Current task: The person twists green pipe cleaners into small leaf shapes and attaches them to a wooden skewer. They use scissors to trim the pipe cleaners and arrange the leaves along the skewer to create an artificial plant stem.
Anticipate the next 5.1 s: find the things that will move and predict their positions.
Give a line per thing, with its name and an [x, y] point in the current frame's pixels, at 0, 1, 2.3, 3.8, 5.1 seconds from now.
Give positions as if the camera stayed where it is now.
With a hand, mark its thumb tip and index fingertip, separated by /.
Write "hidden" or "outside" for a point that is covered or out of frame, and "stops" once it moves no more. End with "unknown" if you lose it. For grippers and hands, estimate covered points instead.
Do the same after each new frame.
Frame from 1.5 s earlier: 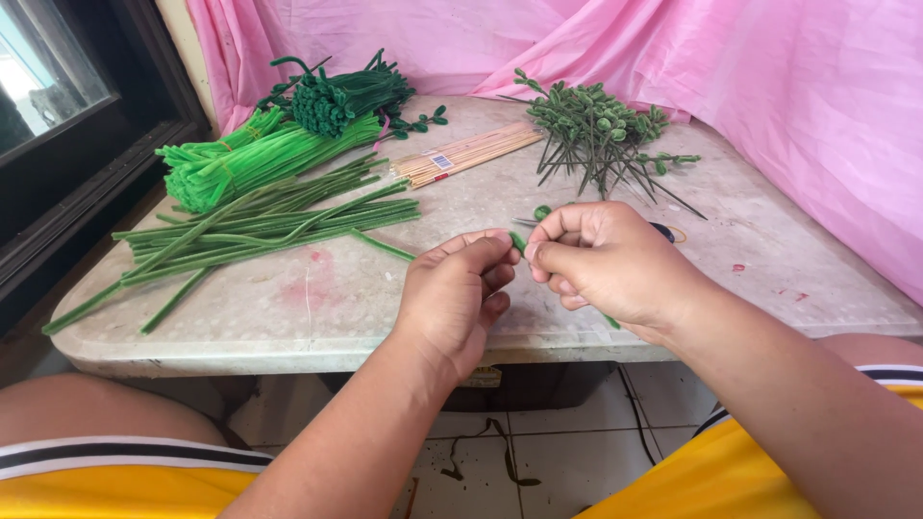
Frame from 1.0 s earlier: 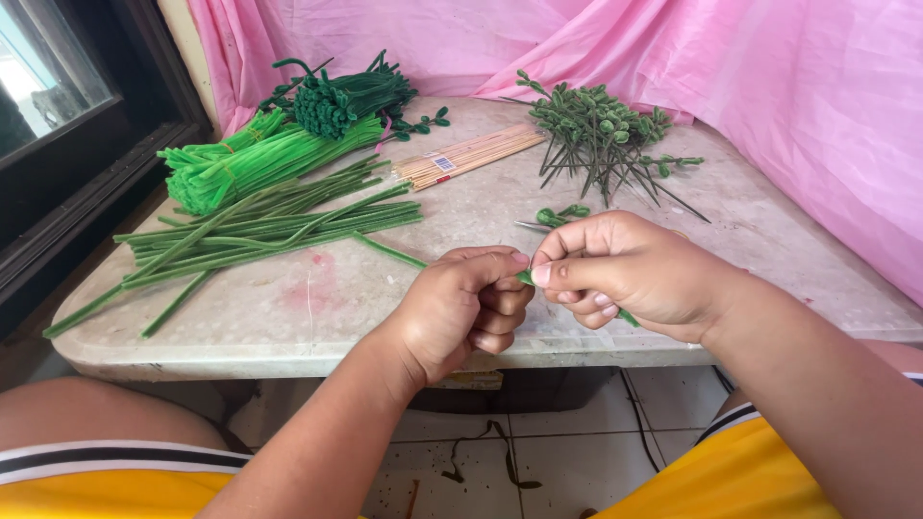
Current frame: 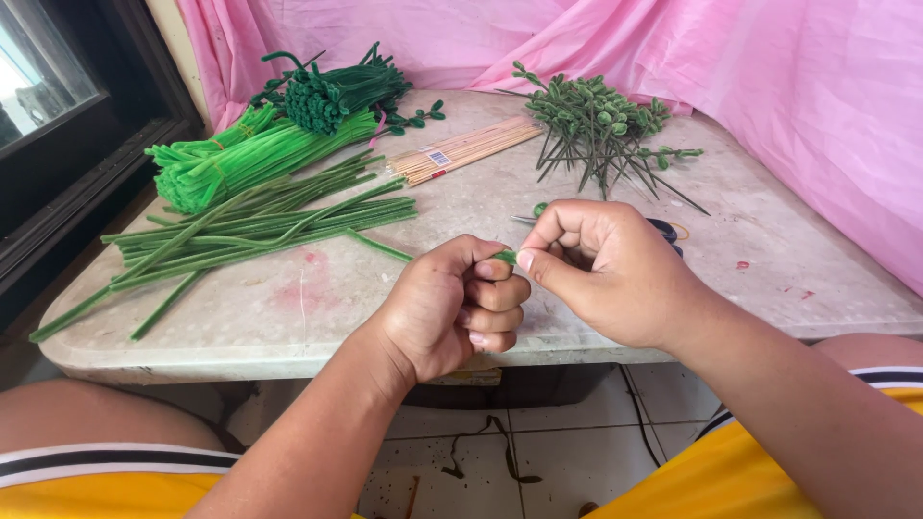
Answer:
short green pipe cleaner: [512, 258] [519, 255] [523, 270] [507, 236] [504, 244]
left hand: [499, 246]/[479, 269] [507, 237]/[510, 275] [515, 275]/[512, 270] [498, 264]/[494, 271] [504, 284]/[509, 279]
right hand: [527, 260]/[523, 262] [532, 256]/[532, 267] [537, 274]/[525, 277] [502, 256]/[498, 252] [516, 265]/[507, 253]

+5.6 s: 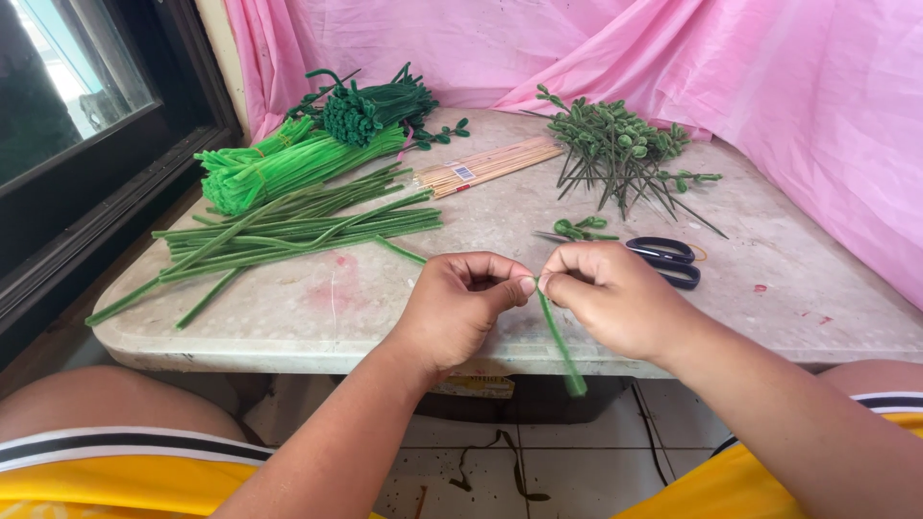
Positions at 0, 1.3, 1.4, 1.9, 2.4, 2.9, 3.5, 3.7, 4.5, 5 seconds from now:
short green pipe cleaner: [548, 313] [570, 259] [571, 251] [572, 237] [567, 251] [567, 277] [560, 283] [566, 288] [583, 277] [579, 271]
left hand: [533, 285]/[532, 282] [531, 273]/[536, 283] [533, 268]/[538, 274] [553, 254]/[553, 255] [553, 288]/[554, 287] [547, 314]/[554, 321] [540, 326]/[548, 323] [538, 330]/[549, 331] [553, 300]/[554, 304] [547, 300]/[548, 306]
right hand: [550, 287]/[550, 304] [547, 289]/[540, 291] [550, 279]/[545, 281] [556, 259]/[557, 252] [560, 275]/[553, 277] [565, 302]/[575, 311] [562, 308]/[575, 319] [555, 316]/[581, 328] [560, 294]/[562, 307] [556, 286]/[556, 299]

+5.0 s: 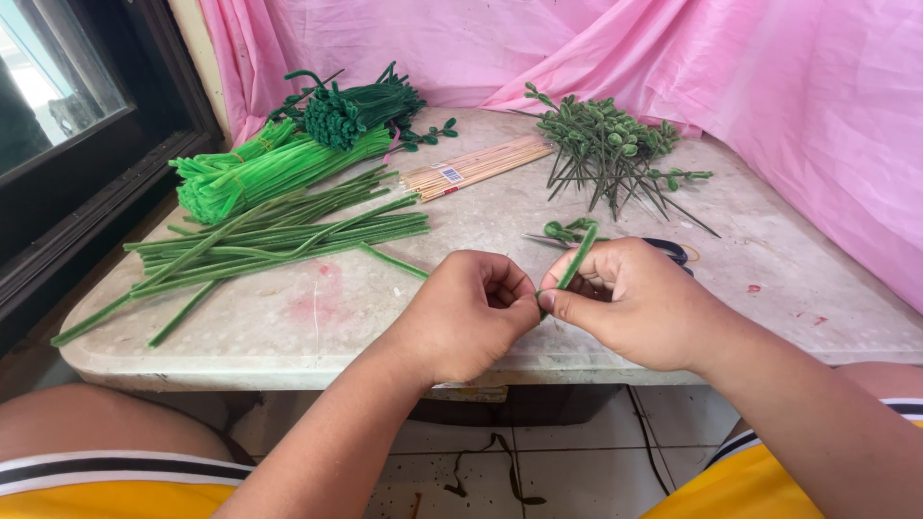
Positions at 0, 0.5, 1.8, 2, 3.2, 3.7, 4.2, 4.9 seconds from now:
short green pipe cleaner: [567, 278] [575, 261] [568, 254] [551, 269] [542, 301] [550, 332] [563, 310] [556, 299]
left hand: [534, 309]/[535, 315] [545, 302]/[551, 300] [552, 255]/[548, 251] [538, 263]/[536, 268] [530, 317]/[538, 318] [525, 361]/[536, 366] [547, 339]/[555, 341] [553, 313]/[553, 323]
right hand: [543, 294]/[543, 307] [556, 271]/[544, 280] [551, 262]/[546, 267] [562, 275]/[555, 286] [545, 301]/[540, 314] [556, 331]/[548, 339] [554, 313]/[555, 319] [553, 283]/[548, 287]

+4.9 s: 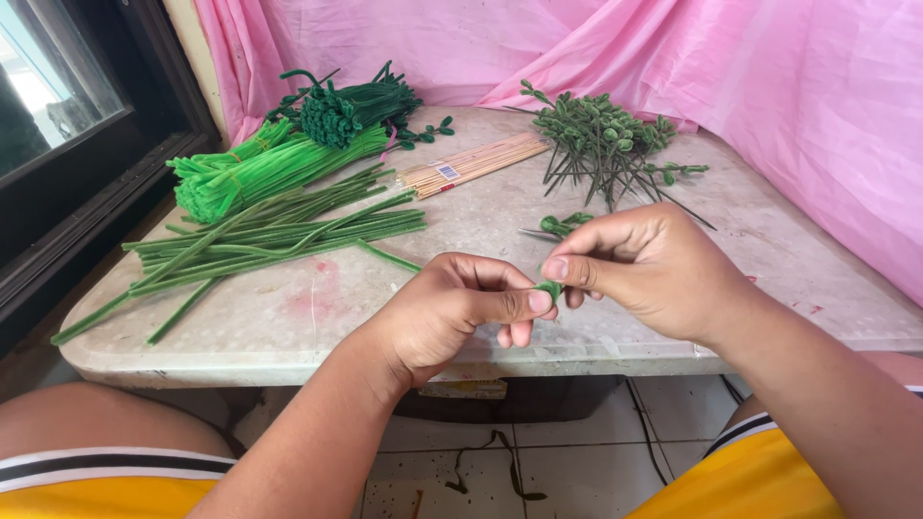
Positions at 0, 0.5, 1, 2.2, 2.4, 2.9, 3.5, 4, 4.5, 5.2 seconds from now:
short green pipe cleaner: [551, 290] [549, 307] [545, 306] [517, 281] [522, 299] [514, 287] [530, 346] [605, 239] stops
short green pipe cleaner: [392, 258] [392, 258] [392, 258] [392, 258] [392, 258] [392, 258] [392, 258] [430, 280] [534, 274] [557, 270]
left hand: [548, 303]/[548, 314] [536, 318]/[536, 321] [534, 311]/[532, 317] [514, 294]/[511, 305] [513, 301]/[510, 310] [501, 290]/[499, 297] [521, 346]/[519, 352] [435, 288]/[442, 284] [519, 276]/[526, 282] [540, 286]/[548, 280]
right hand: [547, 274]/[543, 278] [557, 294]/[566, 325] [563, 304]/[540, 306] [529, 284]/[499, 255] [531, 292]/[537, 325] [523, 303]/[511, 303] [547, 349]/[557, 377] [639, 225]/[625, 228] [558, 263]/[549, 254] [569, 260]/[563, 253]

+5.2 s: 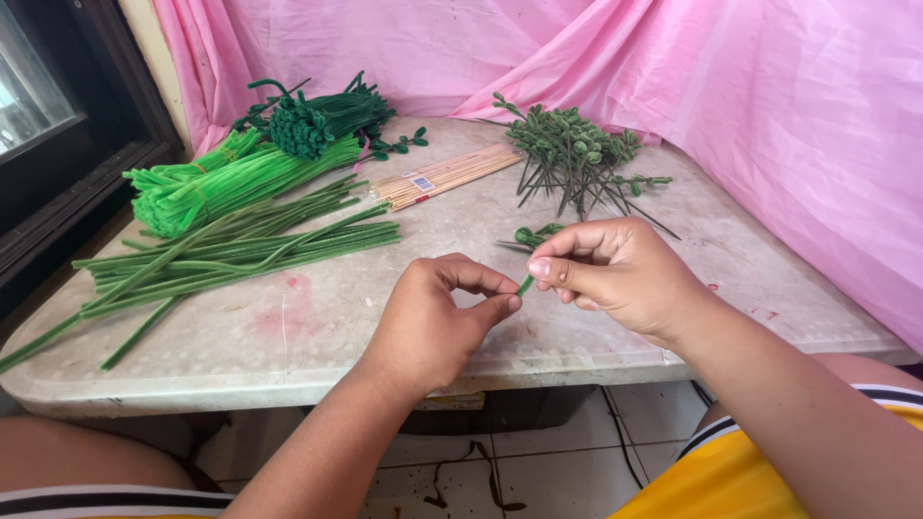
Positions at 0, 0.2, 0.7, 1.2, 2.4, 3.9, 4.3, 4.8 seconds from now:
short green pipe cleaner: [526, 284] [529, 277] [518, 315] [493, 314] [517, 293] [518, 283] [514, 285] [524, 293]
left hand: [511, 297]/[519, 292] [517, 292]/[526, 291] [496, 253]/[495, 250] [494, 244]/[491, 242] [512, 268]/[508, 288] [504, 286]/[505, 296] [497, 282]/[505, 286] [513, 296]/[512, 292]
right hand: [539, 271]/[534, 264] [532, 264]/[529, 258] [518, 264]/[516, 259] [482, 272]/[485, 271] [519, 295]/[508, 301] [535, 282]/[522, 283] [524, 294]/[515, 294] [538, 300]/[526, 304]

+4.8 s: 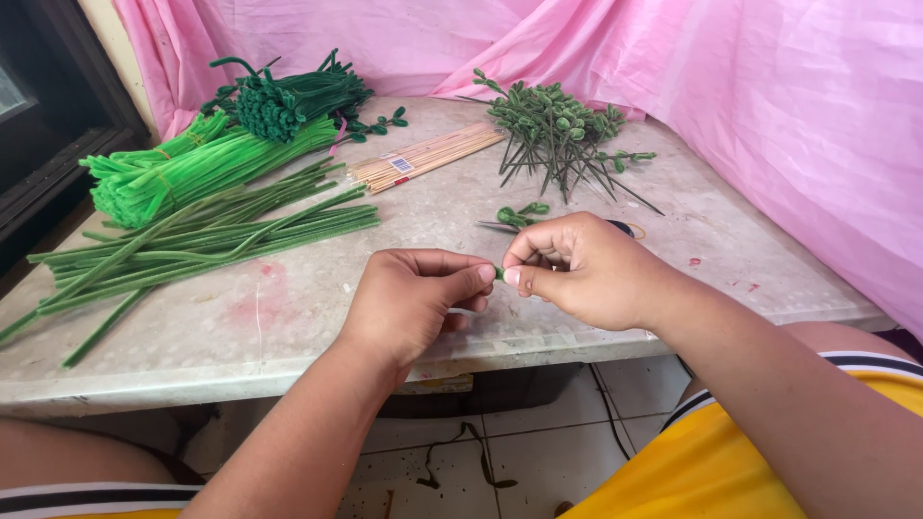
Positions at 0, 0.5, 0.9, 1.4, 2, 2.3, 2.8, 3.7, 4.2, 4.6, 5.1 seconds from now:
short green pipe cleaner: [500, 272] [499, 278] [488, 248] [489, 275] [464, 291] [497, 249] [502, 215] [517, 230] [512, 265] [523, 254] [531, 220]
left hand: [494, 277]/[493, 273] [477, 294]/[487, 291] [472, 279]/[474, 272] [481, 281]/[487, 276] [473, 275]/[481, 271] [473, 274]/[489, 276] [494, 252]/[496, 249] [497, 270]/[509, 290] [498, 313]/[508, 328] [497, 297]/[508, 303] [519, 239]/[509, 230]
right hand: [520, 280]/[508, 285] [516, 267]/[506, 276] [491, 248]/[488, 248] [497, 270]/[486, 290] [494, 270]/[483, 274] [503, 285]/[496, 292] [498, 247]/[498, 238] [515, 261]/[509, 255] [510, 293]/[509, 291] [509, 276]/[511, 277] [514, 235]/[504, 227]

